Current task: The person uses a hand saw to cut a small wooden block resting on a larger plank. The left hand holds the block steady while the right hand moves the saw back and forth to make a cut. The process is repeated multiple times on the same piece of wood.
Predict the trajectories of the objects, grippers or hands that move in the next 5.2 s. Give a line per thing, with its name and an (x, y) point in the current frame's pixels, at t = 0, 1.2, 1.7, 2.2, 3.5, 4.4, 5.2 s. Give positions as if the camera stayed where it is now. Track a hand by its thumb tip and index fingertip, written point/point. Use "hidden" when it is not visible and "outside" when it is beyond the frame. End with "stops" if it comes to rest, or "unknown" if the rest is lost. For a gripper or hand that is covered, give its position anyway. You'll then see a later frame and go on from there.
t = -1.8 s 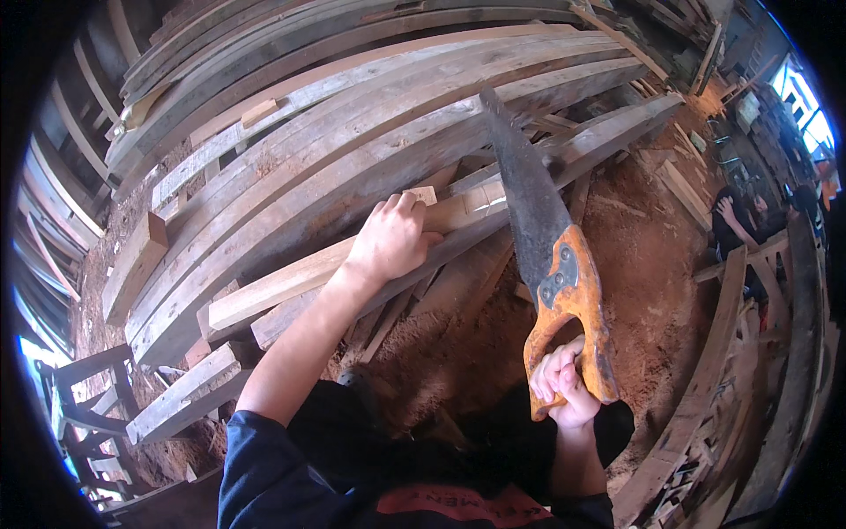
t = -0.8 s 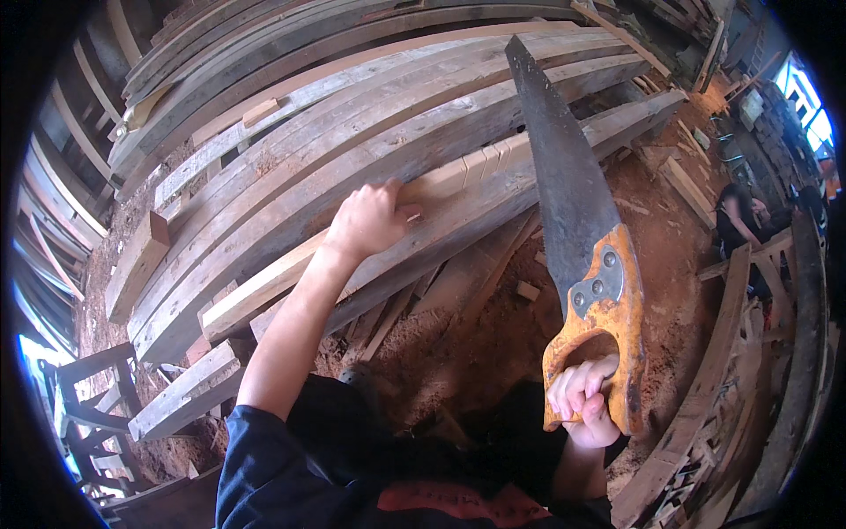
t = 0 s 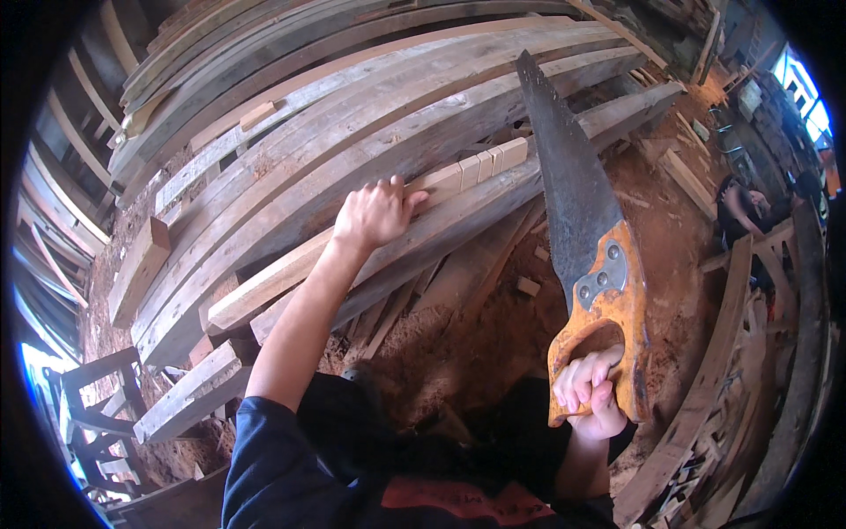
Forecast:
hand saw with orange handle: (591, 242) (527, 245) (498, 241) (496, 245) (494, 244) (485, 243) (494, 243)
light wooden beam with saw cuts: (364, 225) (376, 247) stops
left hand: (421, 190)/(388, 191) (447, 233)/(416, 204) (448, 235)/(419, 207) (448, 235)/(418, 207) (446, 235)/(420, 210) (448, 234)/(421, 206) (445, 237)/(412, 214)
right hand: (599, 395)/(600, 380) (519, 399)/(531, 384) (497, 376)/(511, 367) (478, 385)/(496, 378) (474, 379)/(496, 379) (460, 387)/(486, 381) (496, 376)/(502, 375)

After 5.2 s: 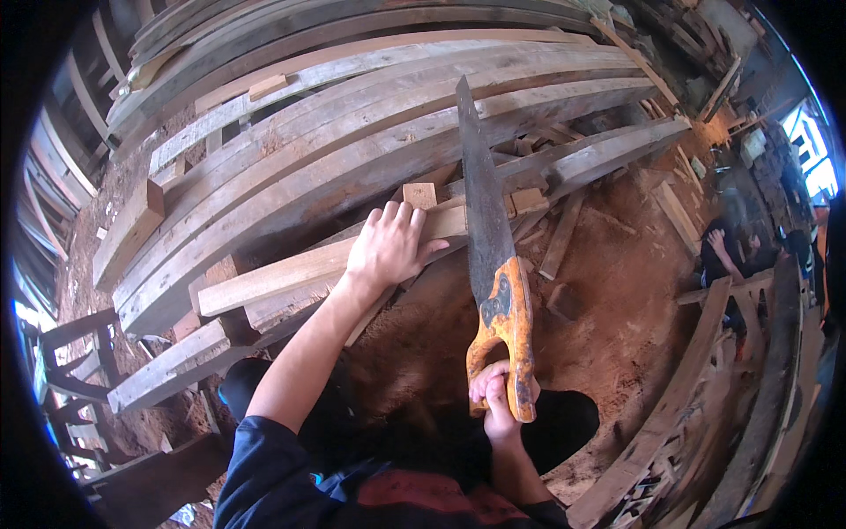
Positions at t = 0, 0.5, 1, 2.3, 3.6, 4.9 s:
hand saw with orange handle: (494, 258) (493, 255) (479, 219) (486, 273) (507, 275) (609, 270)
right hand: (481, 382)/(487, 381) (480, 372)/(485, 375) (458, 334)/(470, 342) (451, 395)/(467, 395) (484, 400)/(494, 394) (583, 380)/(584, 379)

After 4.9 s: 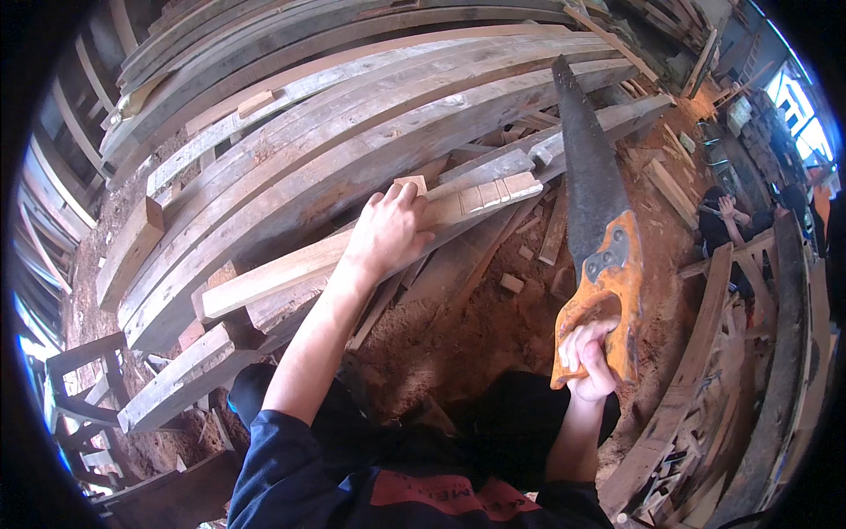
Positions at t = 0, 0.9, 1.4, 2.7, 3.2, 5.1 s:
hand saw with orange handle: (601, 229) (606, 239) (596, 235) (589, 227) (501, 231) (480, 195)
light wooden beam with saw cuts: (373, 241) (370, 217) (367, 223) (371, 231) (368, 233) (368, 238)
left hand: (429, 238)/(420, 204) (423, 208)/(407, 192) (425, 211)/(410, 198) (433, 214)/(417, 203) (434, 216)/(416, 204) (441, 219)/(418, 208)
right hand: (591, 344)/(592, 343) (596, 349)/(599, 350) (591, 351)/(592, 346) (560, 361)/(582, 353) (490, 366)/(515, 357) (505, 293)/(503, 299)

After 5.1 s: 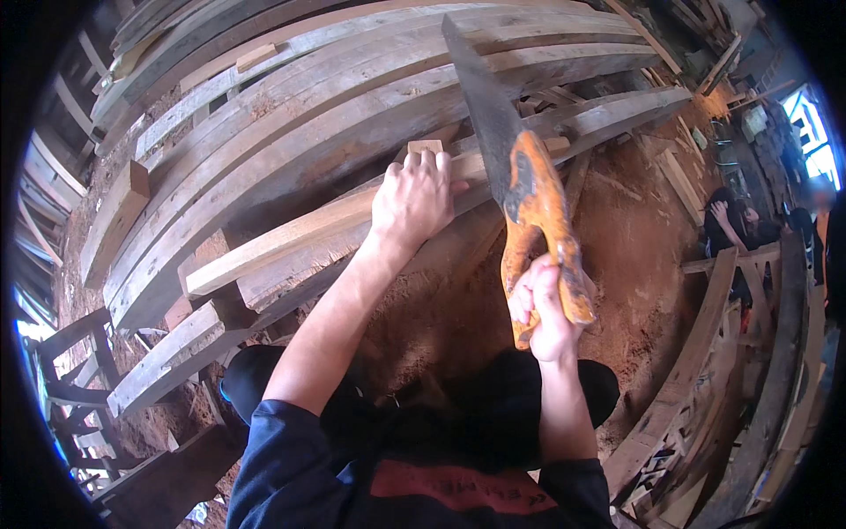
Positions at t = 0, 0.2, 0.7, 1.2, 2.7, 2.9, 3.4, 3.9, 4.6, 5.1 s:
hand saw with orange handle: (518, 165) (525, 169) (523, 165) (520, 163) (516, 190) (512, 181) (537, 184) (529, 172) (515, 173) (512, 180)
right hand: (537, 279)/(532, 285) (567, 294)/(542, 294) (551, 284)/(539, 281) (553, 279)/(543, 280) (512, 303)/(517, 310) (511, 310)/(517, 314) (561, 326)/(547, 324) (554, 299)/(544, 303) (521, 286)/(524, 302) (499, 289)/(511, 301)

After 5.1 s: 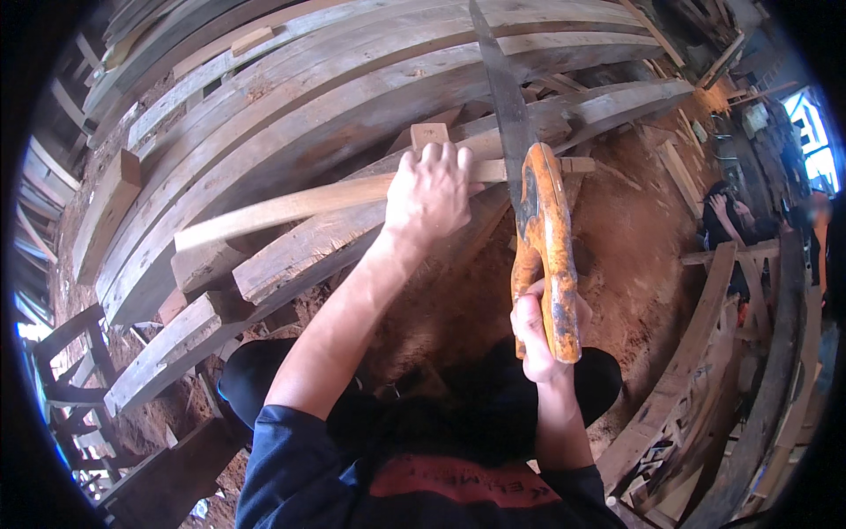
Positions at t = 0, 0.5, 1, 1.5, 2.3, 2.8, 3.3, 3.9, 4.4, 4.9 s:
hand saw with orange handle: (529, 172) (528, 158) (547, 210) (530, 157) (574, 239) (588, 200) (546, 184) (531, 171) (537, 176) (530, 150)
right hand: (514, 285)/(525, 297) (516, 272)/(523, 283) (550, 349)/(541, 349) (513, 291)/(523, 290) (552, 380)/(548, 380) (582, 337)/(575, 335) (543, 306)/(546, 315) (526, 302)/(535, 308) (534, 302)/(540, 309) (522, 269)/(526, 280)

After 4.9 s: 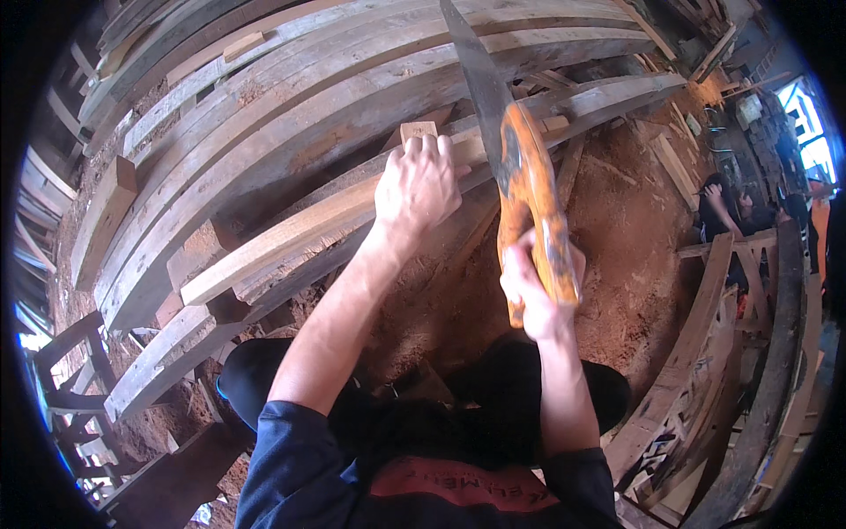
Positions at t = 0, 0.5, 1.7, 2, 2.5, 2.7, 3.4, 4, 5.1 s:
hand saw with orange handle: (510, 143) (536, 193) (630, 198) (626, 201) (632, 200) (619, 202) (561, 187) (626, 197) (528, 186)
light wooden beam with saw cuts: (373, 194) (373, 184) (369, 174) (369, 164) (358, 151) (330, 129) (310, 138) (363, 184) (363, 183)
left hand: (460, 173)/(433, 153) (462, 169)/(431, 150) (438, 167)/(412, 146) (440, 150)/(411, 128) (419, 153)/(392, 118) (384, 126)/(351, 92) (363, 133)/(329, 98) (434, 180)/(411, 146) (448, 174)/(423, 144)
right hand: (507, 261)/(512, 273) (543, 338)/(540, 339) (628, 322)/(620, 319) (631, 325)/(623, 323) (629, 336)/(627, 328) (611, 341)/(610, 334) (586, 283)/(581, 282) (637, 301)/(624, 307) (531, 336)/(544, 327)

